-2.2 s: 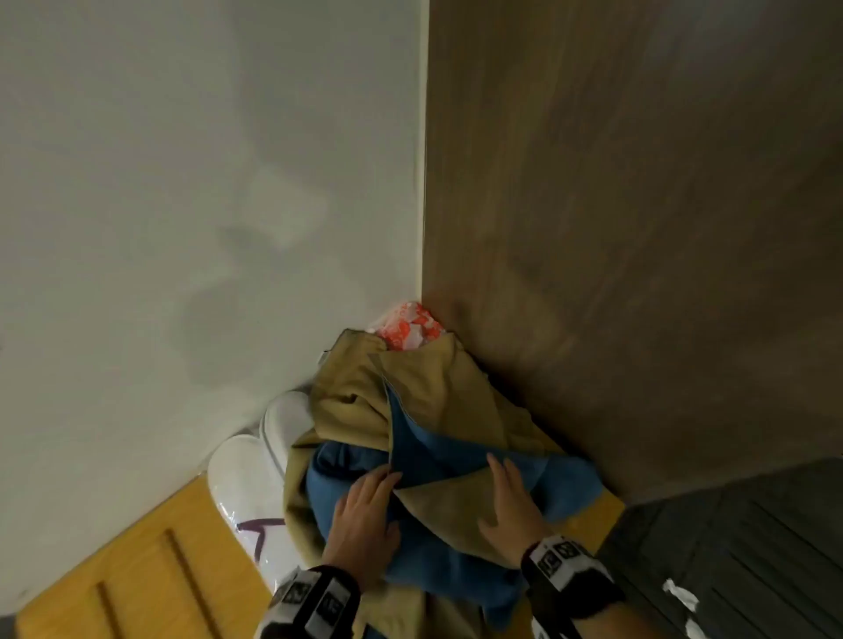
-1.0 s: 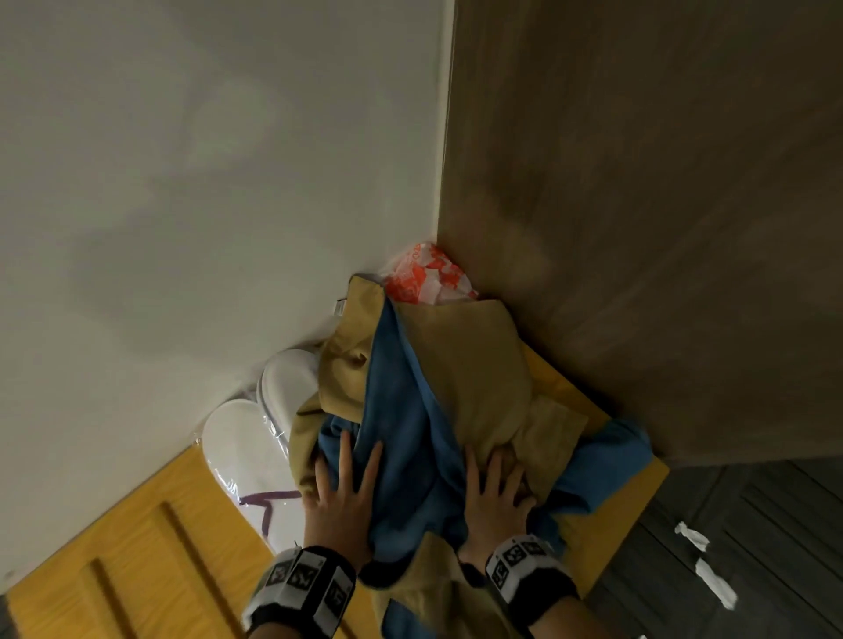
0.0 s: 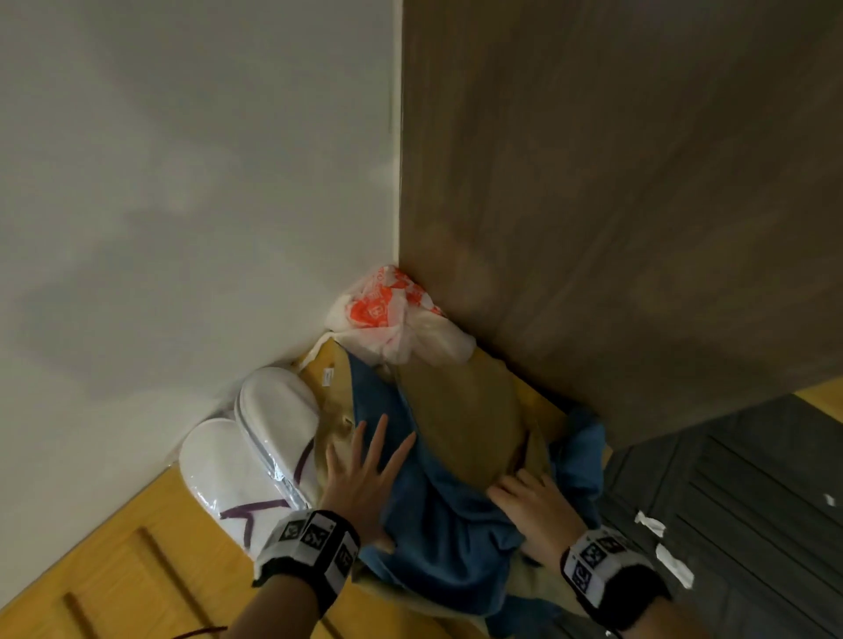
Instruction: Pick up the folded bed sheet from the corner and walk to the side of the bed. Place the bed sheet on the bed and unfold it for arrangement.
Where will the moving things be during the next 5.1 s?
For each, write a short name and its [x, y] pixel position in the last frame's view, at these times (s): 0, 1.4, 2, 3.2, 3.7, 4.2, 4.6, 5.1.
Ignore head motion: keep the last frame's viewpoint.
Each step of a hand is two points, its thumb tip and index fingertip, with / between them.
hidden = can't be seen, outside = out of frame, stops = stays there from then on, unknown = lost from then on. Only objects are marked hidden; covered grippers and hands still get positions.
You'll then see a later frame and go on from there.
blue and tan bed sheet: [448, 487] [662, 598] outside hidden hidden hidden hidden hidden
left hand: [402, 548]/[410, 431] [577, 542]/[598, 481] outside unknown
right hand: [511, 531]/[485, 496] outside/[752, 592] outside unknown

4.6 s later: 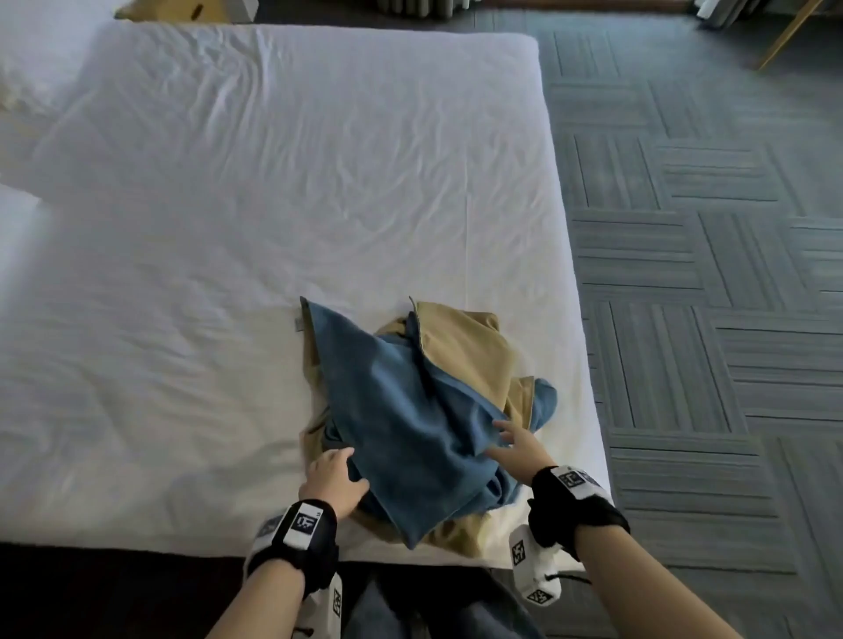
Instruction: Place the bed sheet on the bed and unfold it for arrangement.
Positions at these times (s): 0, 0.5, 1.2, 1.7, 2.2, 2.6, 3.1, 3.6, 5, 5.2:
blue and tan bed sheet: [421, 415] [414, 403] [414, 423] [414, 394] [413, 293] [417, 326] [427, 294] [413, 294] [416, 338] [420, 341]
left hand: [366, 476]/[352, 444] [405, 428]/[350, 412] [345, 437]/[337, 427] [389, 427]/[383, 406] [383, 282]/[357, 239] [395, 377]/[350, 344] [365, 297]/[366, 288] [414, 359]/[411, 334] [370, 410]/[366, 377] [403, 405]/[393, 380]
right hand: [482, 449]/[493, 421] [432, 425]/[473, 370] [481, 424]/[491, 404] [432, 448]/[442, 425] [416, 380]/[428, 376] [449, 380]/[499, 359] [469, 395]/[477, 380] [457, 404]/[481, 382] [447, 499]/[451, 464] [454, 487]/[456, 480]

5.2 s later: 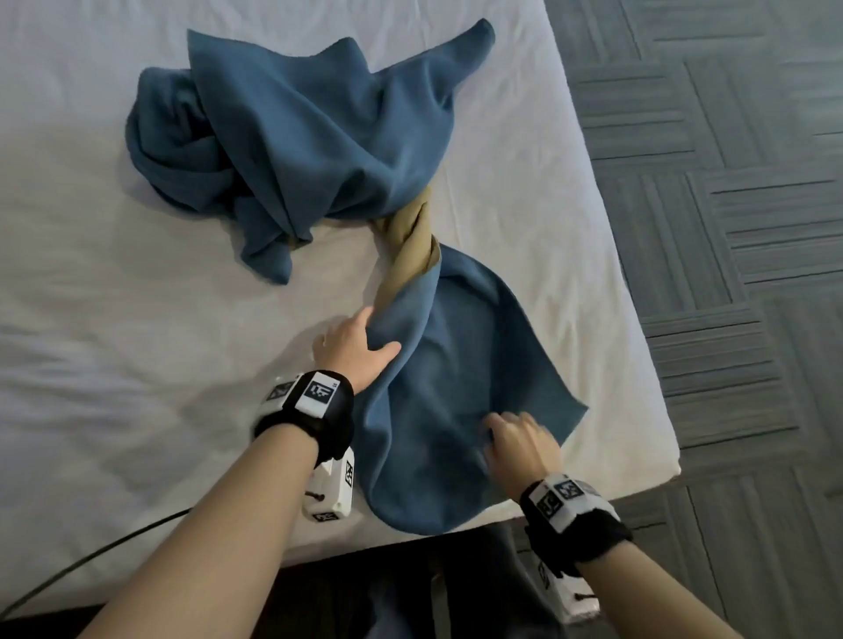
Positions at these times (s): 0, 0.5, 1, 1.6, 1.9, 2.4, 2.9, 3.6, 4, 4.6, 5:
blue and tan bed sheet: [402, 244] [394, 258] [387, 302] [377, 325] [376, 302] [372, 295] [375, 294] [389, 309] [387, 284] [400, 294] [396, 307]
left hand: [394, 342]/[371, 310] [340, 411]/[358, 392] [273, 503]/[259, 514] [345, 495]/[323, 463] [386, 415]/[364, 373] [356, 375]/[345, 380] [237, 346]/[229, 349] [383, 351]/[356, 319] [350, 307]/[326, 304] [314, 356]/[303, 360] [294, 454]/[271, 465]
right hand: [486, 438]/[485, 428] [487, 424]/[498, 421] [566, 468]/[583, 475] [488, 454]/[508, 412] [453, 396]/[467, 382] [449, 366]/[450, 377] [561, 331]/[557, 331] [461, 368]/[466, 330] [494, 283]/[492, 288] [509, 342]/[518, 334] [549, 412]/[560, 405]

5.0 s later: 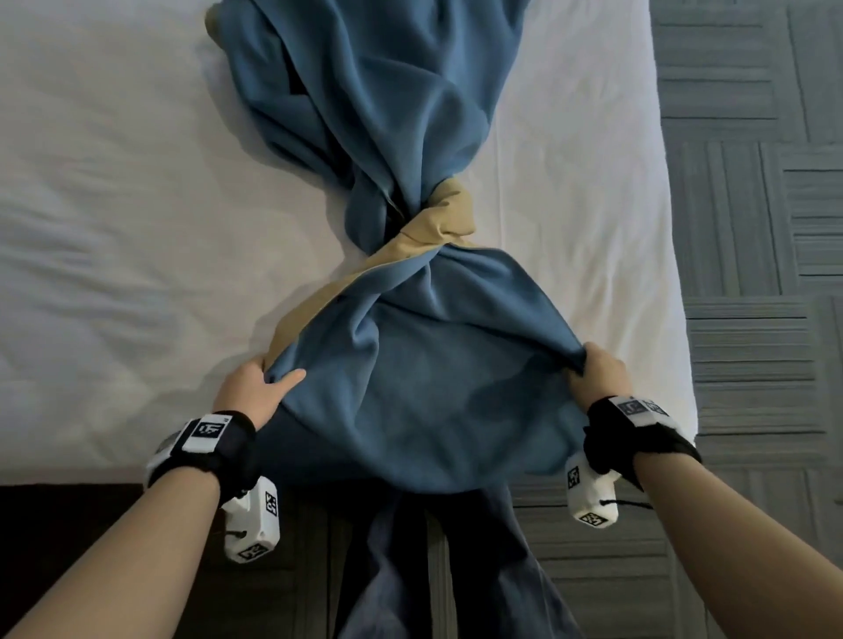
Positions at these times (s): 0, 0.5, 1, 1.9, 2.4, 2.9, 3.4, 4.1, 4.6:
blue and tan bed sheet: [421, 237] [413, 242] [424, 234] [439, 234] [431, 193] [409, 181] [376, 134] [345, 119] outside
left hand: [302, 372]/[279, 380] [246, 374]/[236, 386] [322, 355]/[310, 294] [478, 344]/[453, 311] [464, 237]/[414, 194] [459, 247]/[450, 231] [434, 262]/[408, 251] [420, 176]/[368, 164] [417, 63]/[404, 78]
right hand: [566, 369]/[579, 363] [588, 410]/[606, 397] [590, 380]/[611, 343] [585, 295]/[570, 278] [513, 152]/[486, 87] [442, 159]/[400, 162] outside [458, 48]/[423, 42] outside

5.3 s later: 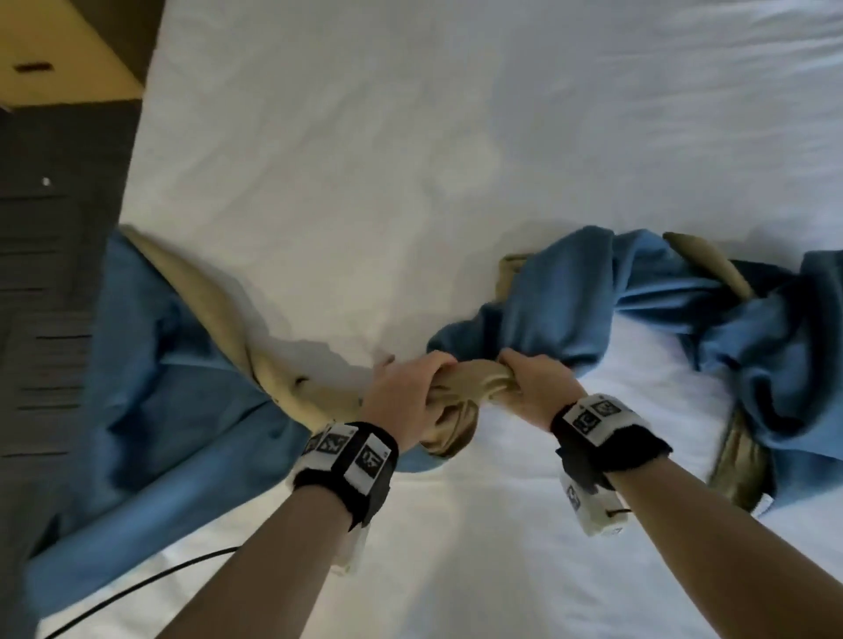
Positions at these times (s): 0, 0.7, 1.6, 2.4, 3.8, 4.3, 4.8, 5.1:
blue and tan bed sheet: [468, 375] [414, 377] [409, 339] [454, 352] [507, 299] [532, 327] [588, 316] [676, 314]
left hand: [448, 396]/[451, 361] [386, 356]/[378, 344] [386, 393]/[390, 370] [443, 355]/[432, 367] [457, 324]/[486, 269] [500, 334]/[512, 305] [616, 386]/[589, 304] [684, 374]/[680, 294]
right hand: [490, 385]/[500, 373] [420, 402]/[434, 377] [420, 343]/[416, 338] [478, 408]/[471, 348] [541, 328]/[559, 281] [654, 380]/[695, 337] [723, 403]/[762, 333] outside

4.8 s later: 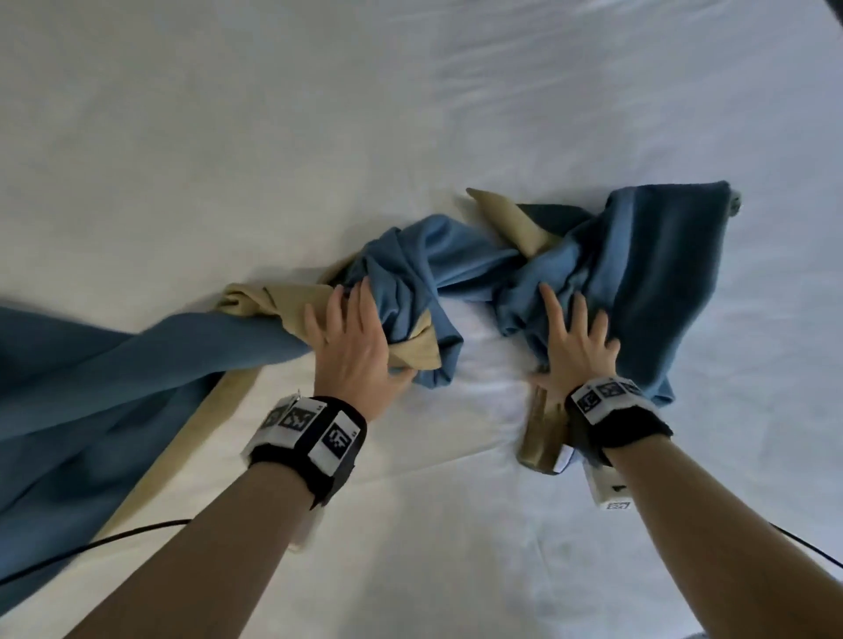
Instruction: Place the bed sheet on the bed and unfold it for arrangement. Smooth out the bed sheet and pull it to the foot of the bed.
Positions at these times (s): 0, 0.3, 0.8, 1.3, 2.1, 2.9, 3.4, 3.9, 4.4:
blue and tan bed sheet: [375, 303] [445, 286] [540, 303] [641, 285] [835, 244] [805, 244] [606, 280] [432, 306] [419, 298]
left hand: [410, 372]/[363, 291] [473, 346]/[444, 264] [640, 336]/[649, 275] [714, 326]/[724, 261] outside outside [624, 339]/[621, 332] [427, 387]/[403, 363] [410, 317]/[409, 322]
right hand: [533, 363]/[549, 287] [674, 293]/[657, 261] [797, 337]/[826, 262] [786, 339]/[798, 278] outside outside [711, 304]/[680, 278] [529, 326]/[499, 274] [476, 344]/[456, 266]

